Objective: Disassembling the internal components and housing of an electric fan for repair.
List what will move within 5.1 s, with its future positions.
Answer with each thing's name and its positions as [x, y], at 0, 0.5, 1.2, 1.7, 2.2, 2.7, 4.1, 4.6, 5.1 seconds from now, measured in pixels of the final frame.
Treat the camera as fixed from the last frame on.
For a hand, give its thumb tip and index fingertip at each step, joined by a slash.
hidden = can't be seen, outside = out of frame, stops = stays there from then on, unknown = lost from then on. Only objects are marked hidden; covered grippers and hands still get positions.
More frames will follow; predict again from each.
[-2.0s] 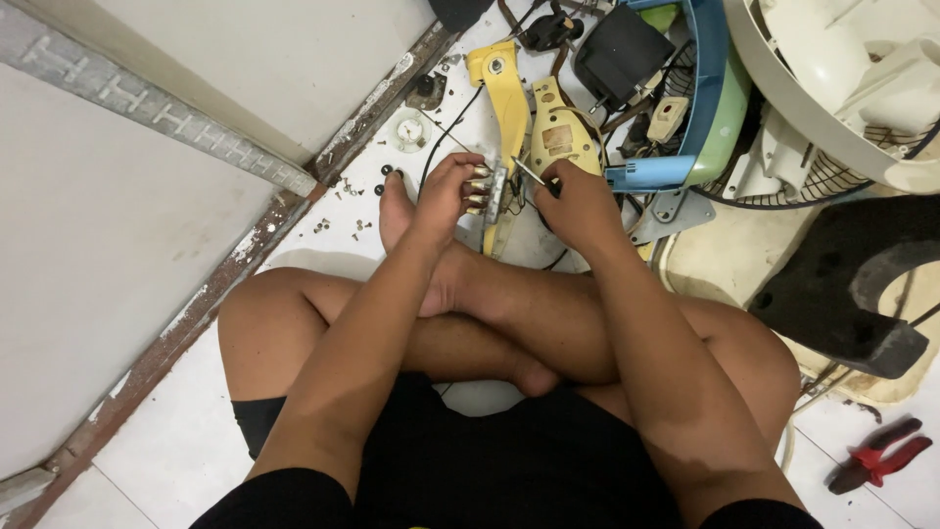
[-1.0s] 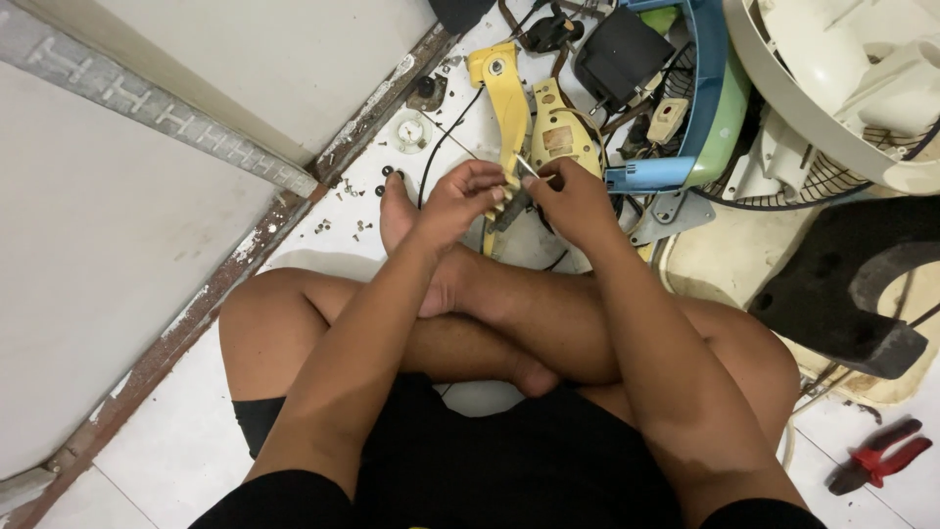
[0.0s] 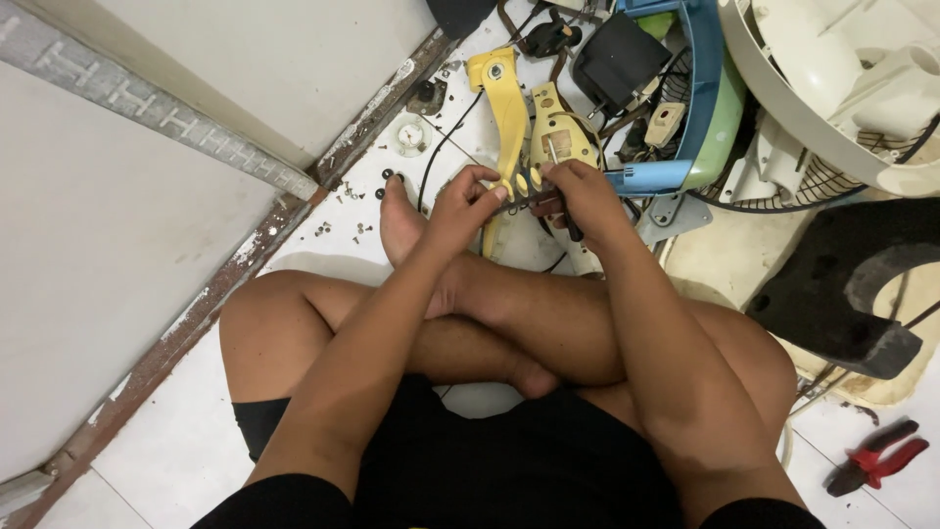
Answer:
right hand: [547, 163]/[543, 180] [537, 181]/[541, 199] [534, 191]/[544, 198] [537, 186]/[547, 190] [532, 188]/[551, 188] [529, 185]/[548, 184] [538, 182]/[546, 180] [521, 192]/[546, 188] [523, 183]/[551, 178]

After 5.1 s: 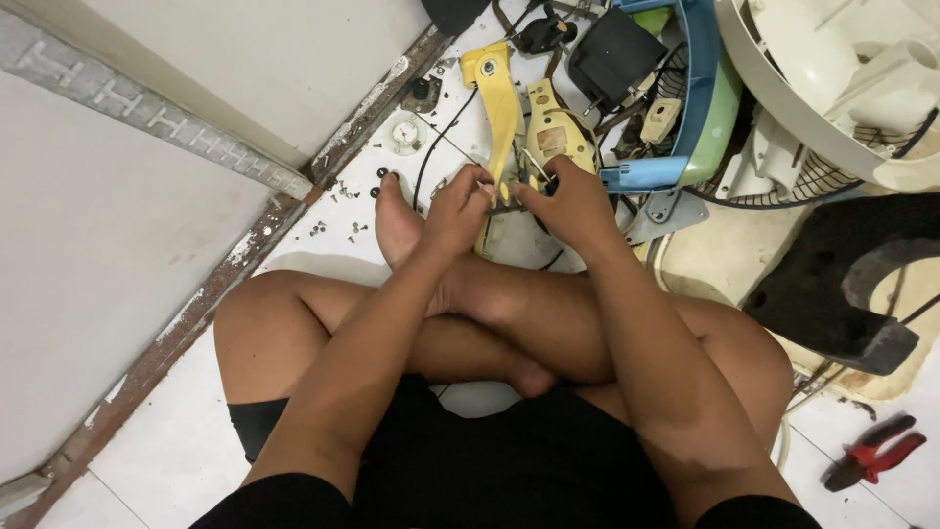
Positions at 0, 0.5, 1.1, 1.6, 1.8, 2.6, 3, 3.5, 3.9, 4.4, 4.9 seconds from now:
push-button fan switch assembly: [507, 200] [509, 198] [513, 192] [511, 203] [511, 199] [508, 184] [509, 187] [515, 199] [512, 195] [515, 188] [509, 181]
left hand: [488, 188]/[492, 183] [488, 192]/[486, 181] [503, 197]/[495, 184] [497, 186]/[493, 191] [496, 187]/[488, 188] [490, 184]/[492, 181] [503, 201]/[494, 180] [513, 215]/[510, 185] [510, 206]/[505, 176] [512, 212]/[505, 166] [508, 203]/[489, 164]
right hand: [519, 181]/[547, 176] [526, 174]/[546, 180] [541, 165]/[547, 175] [534, 185]/[545, 184] [537, 175]/[541, 180] [538, 179]/[535, 172] [544, 179]/[544, 175] [543, 175]/[552, 181] [541, 173]/[555, 178] [547, 164]/[551, 179] [543, 178]/[546, 165]

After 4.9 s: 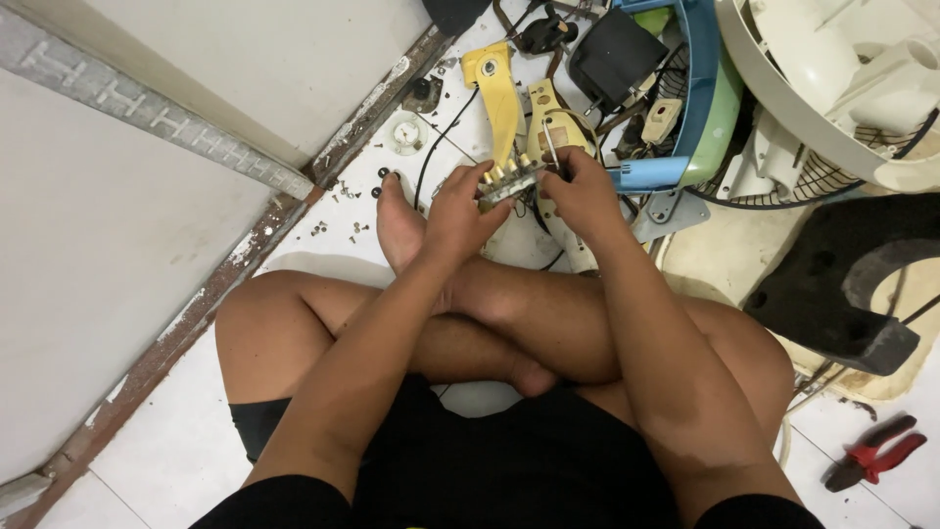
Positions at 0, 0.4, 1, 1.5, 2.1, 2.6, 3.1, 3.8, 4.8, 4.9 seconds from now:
push-button fan switch assembly: [510, 181] [505, 182] [499, 180] [494, 170] [493, 167] [495, 180] [500, 187] [497, 190] [509, 208] [508, 208]
black-handled screwdriver: [560, 168] [554, 169] [551, 171] [552, 175] [554, 176] [553, 172] [528, 178] [498, 181] [484, 189] [484, 190]
left hand: [509, 203]/[490, 163] [509, 201]/[486, 180] [507, 189]/[485, 174] [494, 183]/[473, 164] [496, 183]/[477, 169] [501, 192]/[480, 170] [507, 206]/[487, 144] [508, 203]/[469, 142] [505, 194]/[491, 157] [503, 194]/[490, 156]
right hand: [544, 178]/[547, 165] [539, 177]/[539, 155] [538, 181]/[535, 156] [543, 186]/[546, 167] [547, 184]/[550, 167] [547, 179]/[547, 157] [535, 189]/[521, 163] [520, 188]/[524, 153] [518, 192]/[525, 171] [520, 195]/[523, 180]

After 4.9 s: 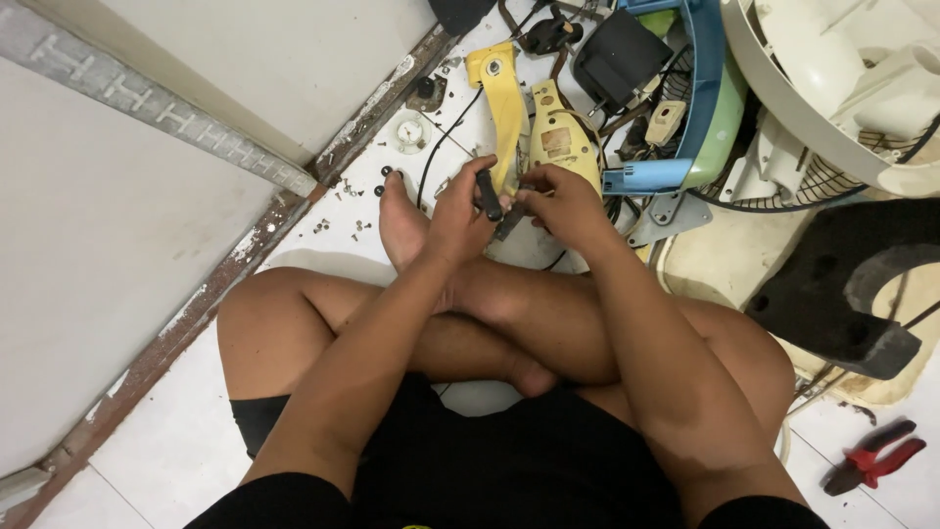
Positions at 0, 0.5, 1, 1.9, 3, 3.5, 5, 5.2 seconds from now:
push-button fan switch assembly: [511, 210] [513, 202] [522, 194] [523, 193] [517, 198] [508, 197] [533, 189] [530, 190]
black-handled screwdriver: [488, 191] [457, 175] [455, 131] [437, 155] stops
left hand: [506, 196]/[494, 158] [453, 184]/[443, 142] [447, 153]/[461, 139] [499, 168]/[487, 170] [479, 143]/[476, 139] [468, 142]/[467, 139] [491, 149]/[490, 127] [485, 152]/[487, 131]
right hand: [523, 197]/[526, 182] [537, 180]/[534, 169] [550, 169]/[559, 150] [551, 168]/[558, 150] [532, 176]/[539, 157] [520, 185]/[522, 162] [538, 205]/[568, 161] [540, 211]/[573, 178]

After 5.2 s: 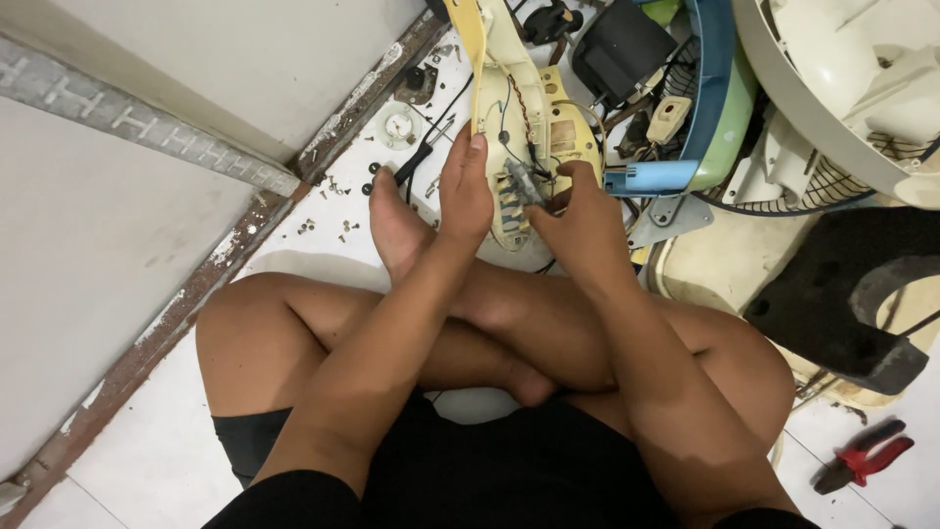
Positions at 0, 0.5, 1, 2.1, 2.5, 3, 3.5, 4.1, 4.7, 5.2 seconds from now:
push-button fan switch assembly: [523, 185] [512, 199] [523, 188] [503, 202] [512, 209] [512, 199] [505, 198] [511, 206] [507, 207] [506, 211]
curved yellow fan housing: [508, 115] [494, 130] [500, 121] [499, 128] [505, 134] [507, 130] [508, 129] [513, 134] [513, 128] [517, 127]
left hand: [475, 144]/[476, 119] [464, 151]/[473, 132] [477, 150]/[477, 134] [481, 149]/[478, 131] [480, 138]/[484, 128] [470, 145]/[474, 137] [467, 143]/[498, 138] [491, 155]/[498, 137] stops
right hand: [533, 209]/[569, 172] [519, 226]/[536, 196] [533, 221]/[551, 186] [496, 235]/[515, 202] [499, 258]/[526, 189] [499, 252]/[522, 187] [526, 229]/[515, 195] [526, 235]/[518, 200] [514, 206]/[520, 175] [510, 210]/[521, 182]

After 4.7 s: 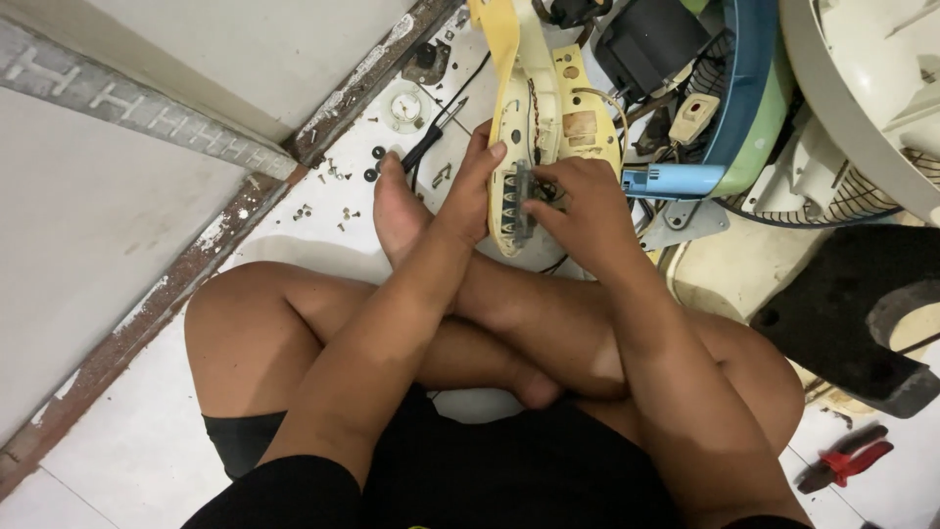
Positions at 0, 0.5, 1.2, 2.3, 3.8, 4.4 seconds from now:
flat yellow cover with label: [582, 128] [582, 128] [582, 128] [582, 128] [612, 100] [602, 103]
left hand: [501, 145]/[502, 122] [499, 148]/[509, 119] [483, 149]/[493, 116] [526, 172]/[497, 117] [530, 162]/[489, 115] [534, 167]/[493, 106]
right hand: [525, 202]/[533, 169] [520, 207]/[533, 177] [507, 210]/[523, 182] [510, 196]/[550, 144] [557, 187]/[572, 150] [524, 217]/[543, 174]

